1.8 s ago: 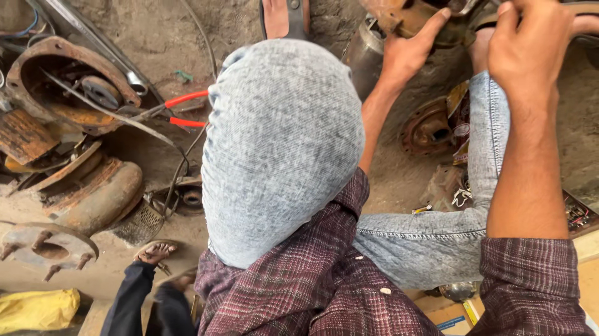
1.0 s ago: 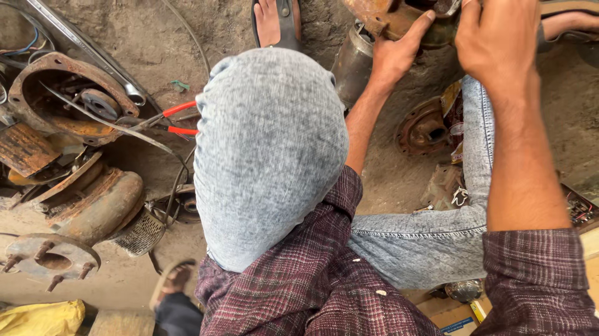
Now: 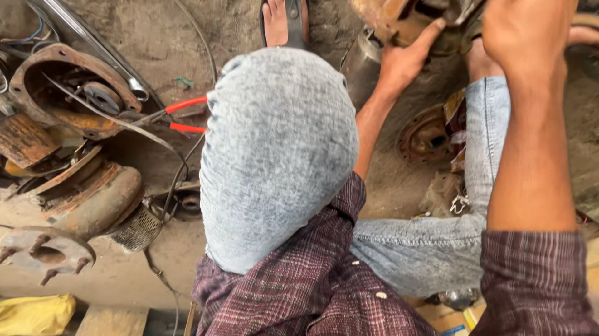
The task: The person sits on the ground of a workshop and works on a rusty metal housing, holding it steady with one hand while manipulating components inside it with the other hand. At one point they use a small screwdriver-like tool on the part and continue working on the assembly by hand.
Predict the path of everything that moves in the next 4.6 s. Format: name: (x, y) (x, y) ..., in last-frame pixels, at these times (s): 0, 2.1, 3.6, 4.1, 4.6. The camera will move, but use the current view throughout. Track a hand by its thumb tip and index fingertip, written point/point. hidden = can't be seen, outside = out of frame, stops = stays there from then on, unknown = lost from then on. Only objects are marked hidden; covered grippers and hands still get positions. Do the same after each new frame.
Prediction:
rusty metal pump housing: (414, 19) (411, 22) (412, 21) (365, 4) (415, 23)
left hand: (443, 18)/(436, 19) (438, 21)/(433, 23) (441, 23)/(436, 25) (439, 15)/(444, 5) (447, 19)/(440, 22)

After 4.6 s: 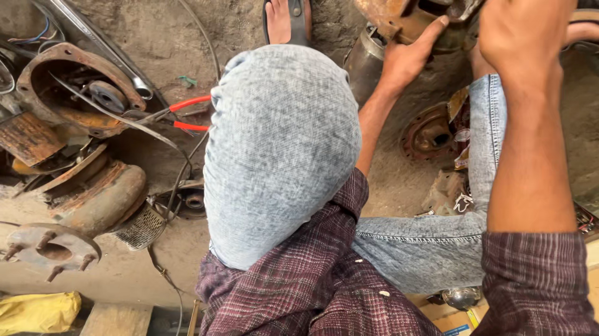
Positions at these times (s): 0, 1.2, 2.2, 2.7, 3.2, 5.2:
small steel wrench: hidden (452, 3) (484, 8) (453, 10) hidden (514, 0)
rusty metal pump housing: (416, 19) (406, 15) (409, 15) (405, 10) (381, 9) (405, 15)
left hand: (448, 15)/(440, 18) (445, 12)/(437, 11) (442, 16)/(436, 21) (443, 12)/(435, 11) (442, 17)/(436, 16) (437, 19)/(432, 33)
right hand: (511, 1)/(509, 5) (452, 13)/(458, 5) (501, 16)/(491, 6) (467, 17)/(467, 9) outside outside

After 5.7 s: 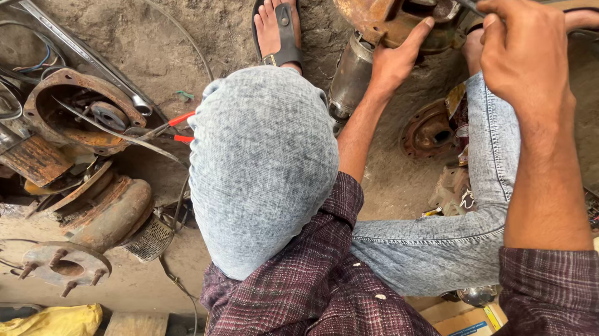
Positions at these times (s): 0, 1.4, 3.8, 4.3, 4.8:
small steel wrench: (473, 7) outside hidden hidden hidden
rusty metal pump housing: (398, 19) (401, 16) (388, 45) (361, 42) (375, 32)
left hand: (429, 22)/(425, 23) (431, 23)/(427, 28) (422, 44)/(417, 46) (420, 51)/(416, 50) (421, 33)/(418, 38)
right hand: (502, 25)/(484, 12) (503, 13)/(496, 9) unknown

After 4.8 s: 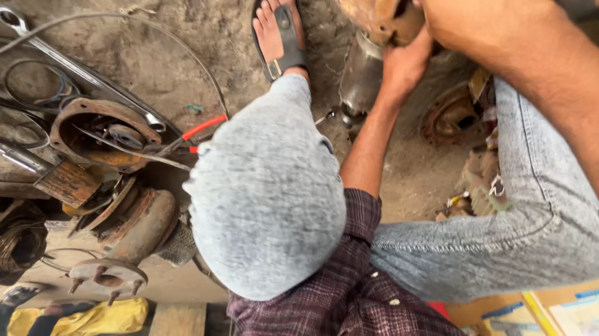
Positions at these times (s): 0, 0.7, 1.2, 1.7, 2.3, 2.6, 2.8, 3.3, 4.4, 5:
small steel wrench: hidden hidden outside hidden hidden hidden outside hidden (471, 7) outside
rusty metal pump housing: (384, 17) (411, 18) (402, 16) (375, 11) (415, 11) (412, 14) (408, 13) (365, 6) outside (404, 1)
left hand: (436, 14)/(433, 18) (449, 21)/(443, 28) (447, 24)/(442, 21) (441, 29)/(434, 25) (455, 17)/(450, 18) (452, 16)/(447, 18) (449, 20)/(444, 20) (444, 32)/(438, 28) (416, 10)/(400, 11) (422, 20)/(406, 9)
right hand: outside/(479, 4) (524, 9)/(522, 11) outside outside (503, 7)/(508, 7) (506, 15)/(511, 11) (472, 15)/(497, 7) outside (473, 45)/(480, 19) (484, 14)/outside

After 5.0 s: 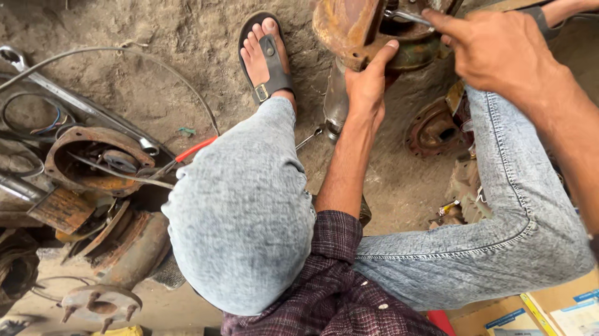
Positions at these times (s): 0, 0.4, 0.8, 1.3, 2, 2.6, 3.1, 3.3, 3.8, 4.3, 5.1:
small steel wrench: (419, 19) (422, 15) (425, 12) (456, 8) (419, 14) (439, 2) (415, 16) (405, 2) (420, 16) (406, 20) (379, 28)
rusty metal pump housing: (376, 28) (376, 27) (380, 29) (377, 30) (371, 32) (372, 23) (379, 10) (368, 24) (375, 22) (364, 31) (342, 33)
left hand: (393, 45)/(380, 34) (394, 46)/(377, 38) (401, 47)/(385, 36) (394, 40)/(380, 31) (390, 47)/(377, 38) (387, 40)/(371, 26) (387, 41)/(375, 32) (387, 41)/(374, 32) (386, 45)/(374, 36) (379, 43)/(362, 27) (373, 44)/(364, 37)
right hand: (446, 39)/(428, 15) (434, 40)/(429, 26) (462, 29)/(443, 12) (461, 33)/(452, 9) (450, 30)/(433, 17) (453, 27)/(438, 9) (454, 36)/(420, 9) (441, 32)/(424, 14) (459, 34)/(440, 21) (460, 47)/(451, 42) (394, 49)/(382, 36)

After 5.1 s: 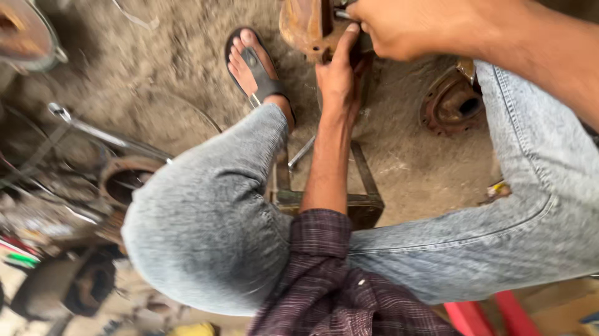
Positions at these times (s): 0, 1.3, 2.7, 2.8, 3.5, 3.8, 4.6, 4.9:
small steel wrench: (344, 14) outside outside outside outside outside outside outside
rusty metal pump housing: (323, 26) (340, 13) (347, 3) outside (352, 8) (354, 7) (351, 15) (351, 13)
left hand: (354, 30)/(348, 24) (359, 32)/(350, 27) (372, 28)/(367, 22) (371, 27)/(359, 18) (367, 29)/(356, 21) (372, 22)/(360, 13) (368, 31)/(355, 21) (366, 27)/(355, 20)
right hand: (364, 32)/(351, 21) (426, 24)/(403, 3) (403, 30)/(393, 1) outside outside (447, 3)/outside outside (437, 16)/outside

